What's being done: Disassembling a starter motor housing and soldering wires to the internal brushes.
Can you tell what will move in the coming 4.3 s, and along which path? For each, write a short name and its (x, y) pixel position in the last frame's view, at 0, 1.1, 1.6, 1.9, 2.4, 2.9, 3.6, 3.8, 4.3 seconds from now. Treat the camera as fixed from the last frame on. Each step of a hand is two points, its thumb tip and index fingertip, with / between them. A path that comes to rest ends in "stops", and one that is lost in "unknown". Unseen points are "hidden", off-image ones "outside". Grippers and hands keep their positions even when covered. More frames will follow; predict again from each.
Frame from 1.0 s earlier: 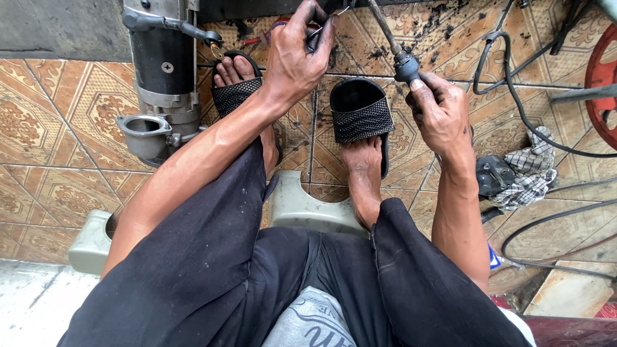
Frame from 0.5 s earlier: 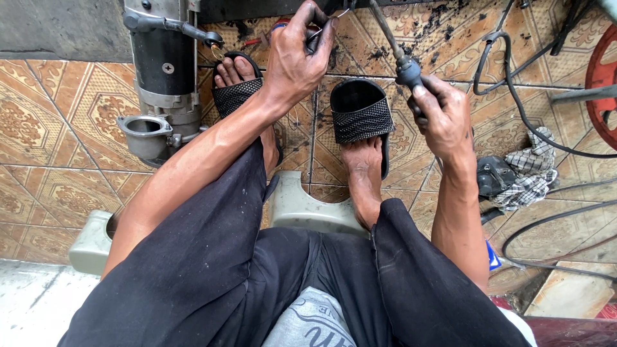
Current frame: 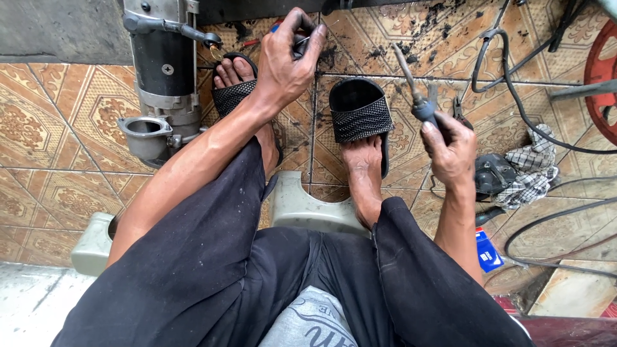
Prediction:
soldering iron with dark blue handle: (423, 109) (404, 69) (404, 72) (404, 67) (404, 67) (401, 70) stops
right hand: (424, 126)/(421, 110) (407, 87)/(407, 70) (406, 88)/(406, 74) (407, 85)/(406, 70) (405, 85)/(406, 68) (407, 85)/(402, 68) (408, 83)/(397, 104) (410, 83)/(393, 91) (411, 81)/(394, 94)

